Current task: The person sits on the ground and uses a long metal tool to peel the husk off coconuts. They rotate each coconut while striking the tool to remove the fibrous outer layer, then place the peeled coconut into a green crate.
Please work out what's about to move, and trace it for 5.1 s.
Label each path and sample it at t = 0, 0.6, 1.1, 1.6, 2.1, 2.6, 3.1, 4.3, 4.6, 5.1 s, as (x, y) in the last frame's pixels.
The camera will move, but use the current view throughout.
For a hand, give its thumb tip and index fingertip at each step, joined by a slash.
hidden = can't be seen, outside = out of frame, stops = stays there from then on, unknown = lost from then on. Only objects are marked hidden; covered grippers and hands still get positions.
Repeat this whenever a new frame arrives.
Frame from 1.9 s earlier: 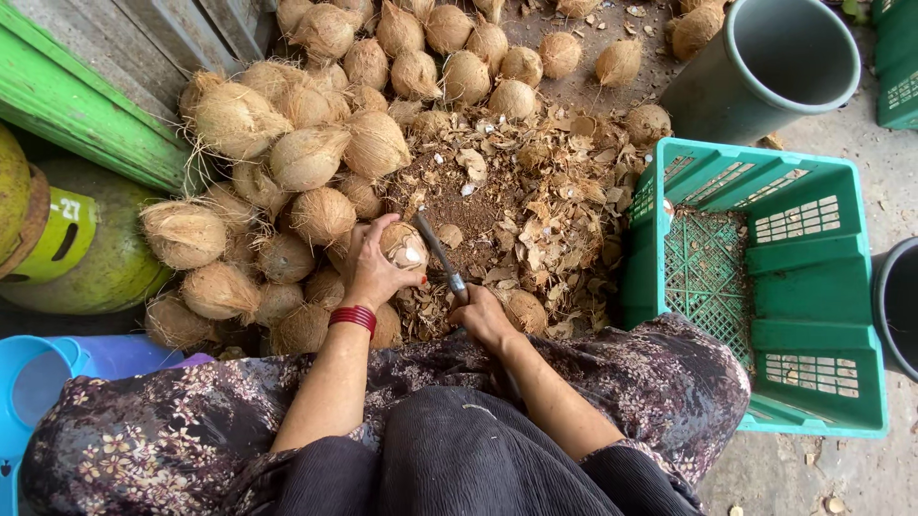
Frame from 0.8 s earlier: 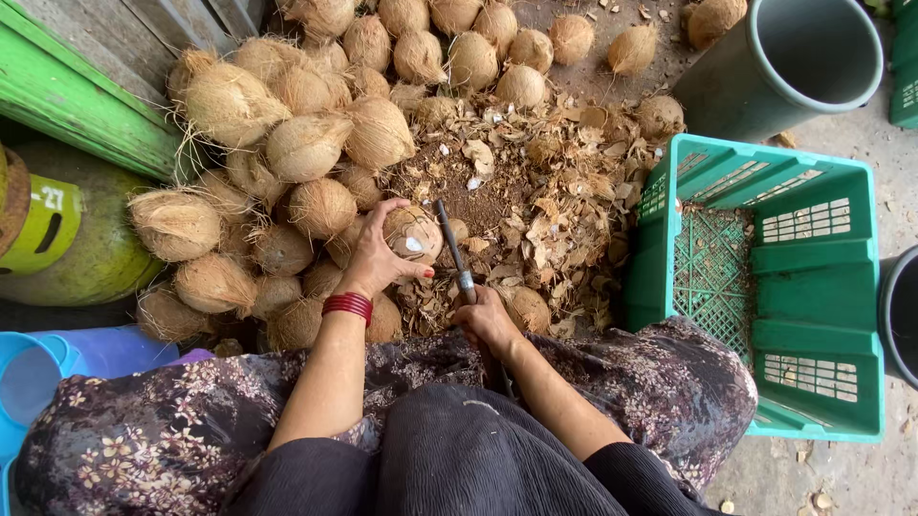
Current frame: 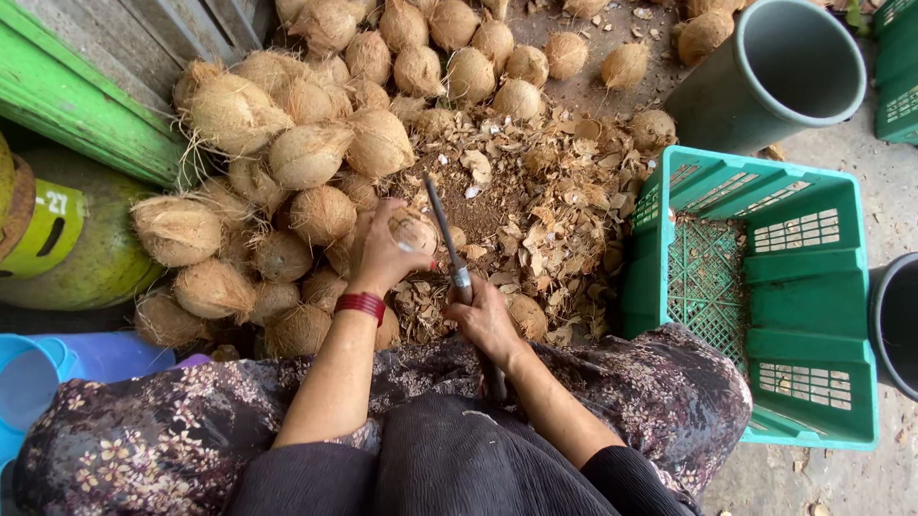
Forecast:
partly shelled coconut: (412, 234) (407, 233) (401, 235) (403, 237) (395, 234) (402, 236) (422, 256) (277, 156) (171, 115) (117, 59)
machete with wooden handle: (458, 265) (464, 266) (453, 279) (456, 269) (438, 268) (458, 269) (463, 278) stops
left hand: (431, 264)/(401, 204) (426, 258)/(402, 205) (422, 263)/(403, 201) (421, 251)/(405, 198) (420, 255)/(404, 204) (422, 266)/(408, 212) (446, 288)/(407, 226) (262, 173)/(250, 119) (146, 113)/(100, 82) (191, 111)/(106, 24)
right hand: (452, 312)/(456, 307) (452, 298)/(459, 298) (442, 322)/(448, 314) (443, 305)/(446, 298) (439, 314)/(440, 306) (454, 314)/(457, 308) (456, 327)/(460, 320) (457, 330)/(459, 326) (462, 328)/(464, 324) (461, 325)/(466, 319)

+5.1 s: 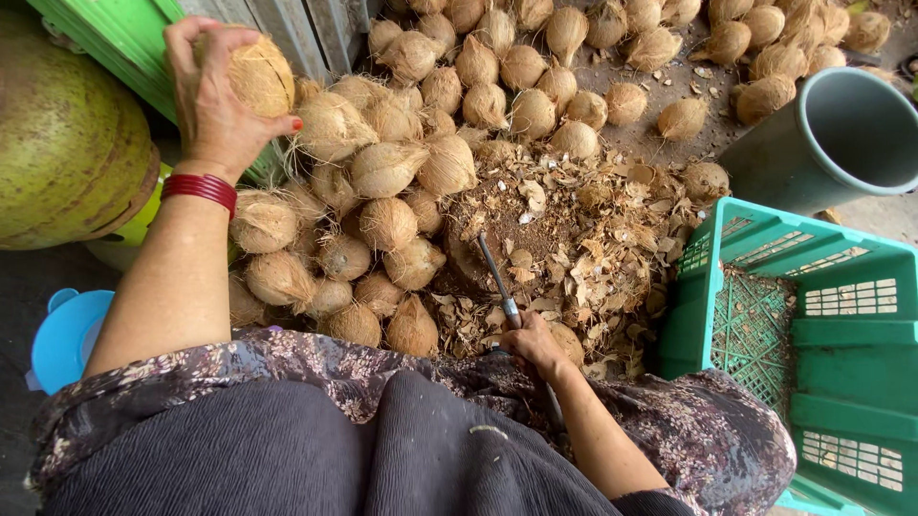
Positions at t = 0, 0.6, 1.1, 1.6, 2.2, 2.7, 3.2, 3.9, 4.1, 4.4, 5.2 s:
partly shelled coconut: (250, 77) (267, 65) (315, 71) (308, 134) (439, 220) (454, 261) (458, 263) (451, 259) (449, 260) stops
machete with wooden handle: (506, 300) (498, 295) (479, 281) (473, 274) (507, 297) (507, 297) (502, 296) (517, 284) (496, 299) (511, 292) (500, 302)
left hand: (296, 124)/(249, 49) (305, 102)/(278, 34) (340, 113)/(341, 63) (347, 157)/(276, 92) (443, 234)/(413, 186) (468, 256)/(438, 224) (477, 250)/(448, 224) (469, 249)/(460, 234) (456, 241)/(437, 230) (456, 240)/(443, 234) (452, 239)/(443, 240)
right hand: (503, 342)/(509, 337) (492, 340)/(496, 334) (472, 323)/(477, 317) (465, 319)/(468, 316) (496, 336)/(498, 333) (495, 342)/(502, 335) (491, 339)/(499, 335) (494, 333)/(502, 333) (483, 343)/(490, 334) (494, 338)/(501, 337) (486, 346)/(495, 338)

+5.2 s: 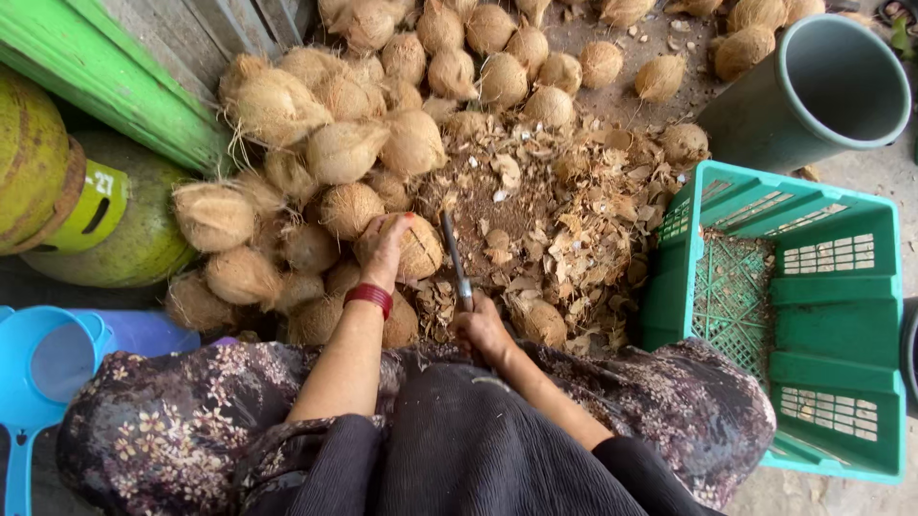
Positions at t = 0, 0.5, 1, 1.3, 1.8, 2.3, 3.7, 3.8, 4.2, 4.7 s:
left hand: (408, 217)/(401, 220) (411, 214)/(404, 229) (413, 203)/(381, 209) (418, 224)/(398, 217) (418, 220)/(399, 217) (413, 210)/(403, 215) (446, 269)/(409, 201) (439, 267)/(407, 209) (439, 280)/(409, 212) (450, 261)/(413, 206)

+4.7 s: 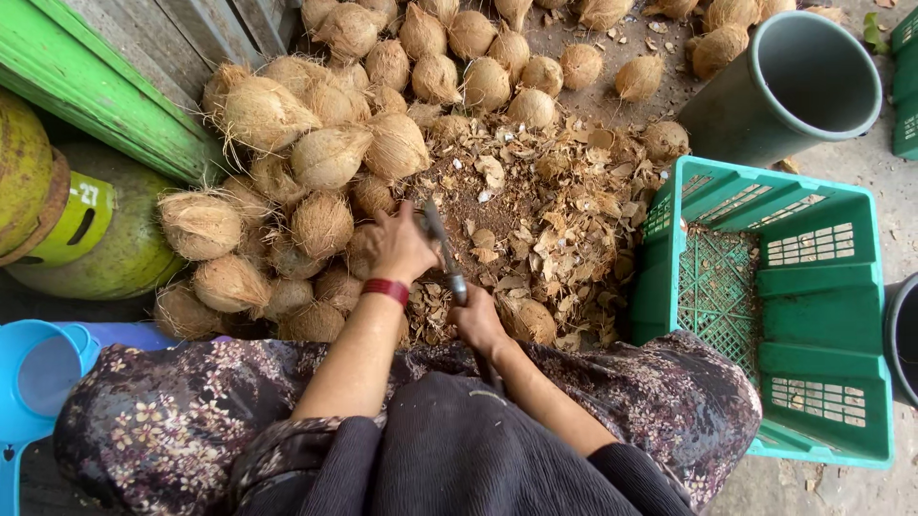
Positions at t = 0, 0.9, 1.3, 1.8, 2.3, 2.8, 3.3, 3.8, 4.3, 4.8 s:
partly shelled coconut: (413, 238) (400, 242) (403, 245) (413, 240) (407, 233) (414, 241) (415, 240) (414, 239) (443, 234) (429, 231)
machete with wooden handle: (455, 275) (475, 271) (496, 268) (464, 273) (459, 281) (460, 275) (457, 275) (457, 277) (466, 243) (459, 228)
left hand: (445, 260)/(407, 208) (424, 283)/(393, 216) (429, 280)/(395, 210) (430, 276)/(415, 217) (431, 267)/(403, 205) (427, 276)/(412, 213) (426, 274)/(412, 211) (425, 272)/(409, 211) (455, 276)/(439, 205) (473, 366)/(483, 341)
right hand: (450, 314)/(447, 305) (463, 318)/(467, 316) (479, 308)/(485, 303) (450, 326)/(457, 319) (449, 325)/(454, 318) (448, 315)/(452, 307) (446, 313)/(451, 307) (443, 316)/(449, 311) (455, 273)/(468, 228) (463, 261)/(474, 213)

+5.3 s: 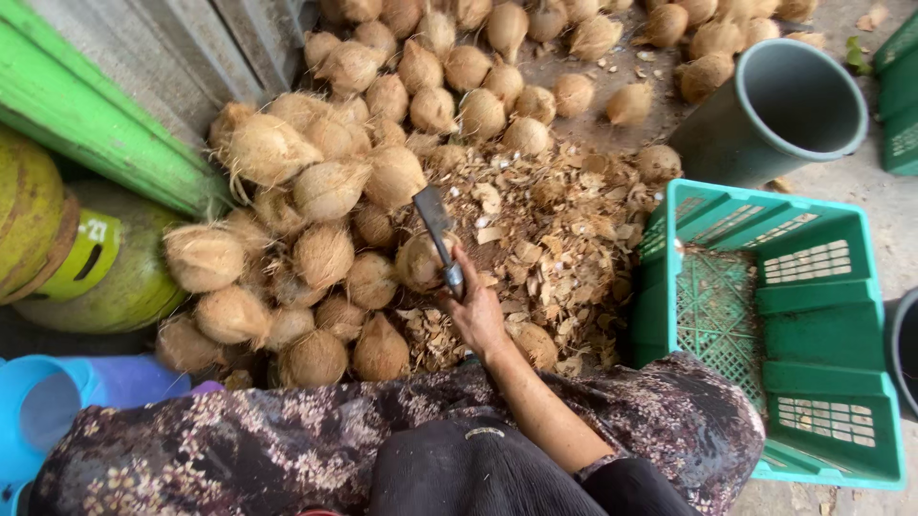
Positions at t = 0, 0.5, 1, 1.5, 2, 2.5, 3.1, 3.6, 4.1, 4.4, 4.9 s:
partly shelled coconut: (423, 262) (415, 274) (415, 274) (418, 272) (418, 274) (424, 274) (424, 271) (416, 274) (408, 267) (409, 278) (414, 276)
machete with wooden handle: (449, 264) (441, 275) (450, 282) (466, 311) (456, 301) (480, 298) (467, 296) (470, 306) (461, 312) (466, 314) (461, 302)
left hand: (452, 352)/(461, 315) (453, 328)/(468, 277) (419, 304)/(391, 227) (435, 313)/(411, 247) (435, 301)/(416, 246) (434, 303)/(421, 249) (438, 290)/(419, 252) (432, 307)/(420, 244) (436, 292)/(393, 235) (427, 312)/(406, 251) (433, 304)/(405, 246)
right hand: (451, 301)/(463, 249) (440, 311)/(456, 258) (436, 320)/(445, 266) (454, 351)/(453, 337) (452, 343)/(453, 336) (461, 339)/(469, 336) (455, 336)/(460, 328) (459, 345)/(465, 344) (461, 354)/(461, 343) (457, 355)/(460, 352) (448, 337)/(453, 335)

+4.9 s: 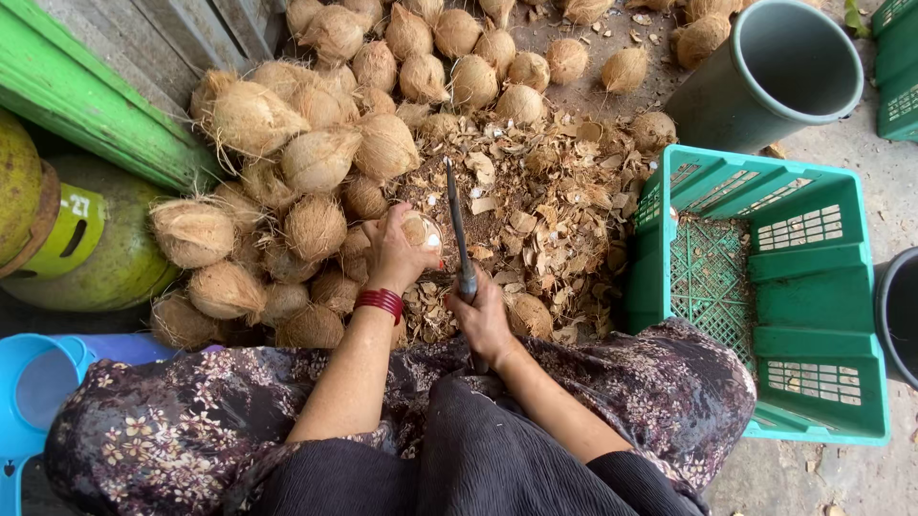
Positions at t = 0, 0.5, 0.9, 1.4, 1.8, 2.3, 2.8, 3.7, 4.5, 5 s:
partly shelled coconut: (417, 238) (419, 241) (416, 240) (416, 242) (412, 237) (412, 235) (409, 237) (406, 240) (400, 248) (402, 262)
machete with wooden handle: (465, 264) (461, 267) (466, 261) (468, 267) (465, 267) (458, 263) (454, 267) (446, 272) (446, 280) (436, 283)
left hand: (437, 266)/(408, 207) (432, 276)/(413, 212) (431, 272)/(416, 206) (427, 275)/(412, 205) (424, 276)/(411, 204) (423, 275)/(408, 200) (421, 273)/(408, 200) (416, 269)/(408, 208) (419, 277)/(404, 219) (412, 267)/(399, 223)
right hand: (452, 298)/(456, 296) (451, 307)/(455, 303) (459, 302)/(461, 284) (458, 308)/(462, 302) (452, 310)/(461, 301) (449, 309)/(454, 302) (447, 314)/(453, 307) (433, 311)/(439, 303) (442, 314)/(443, 307) (438, 321)/(440, 313)

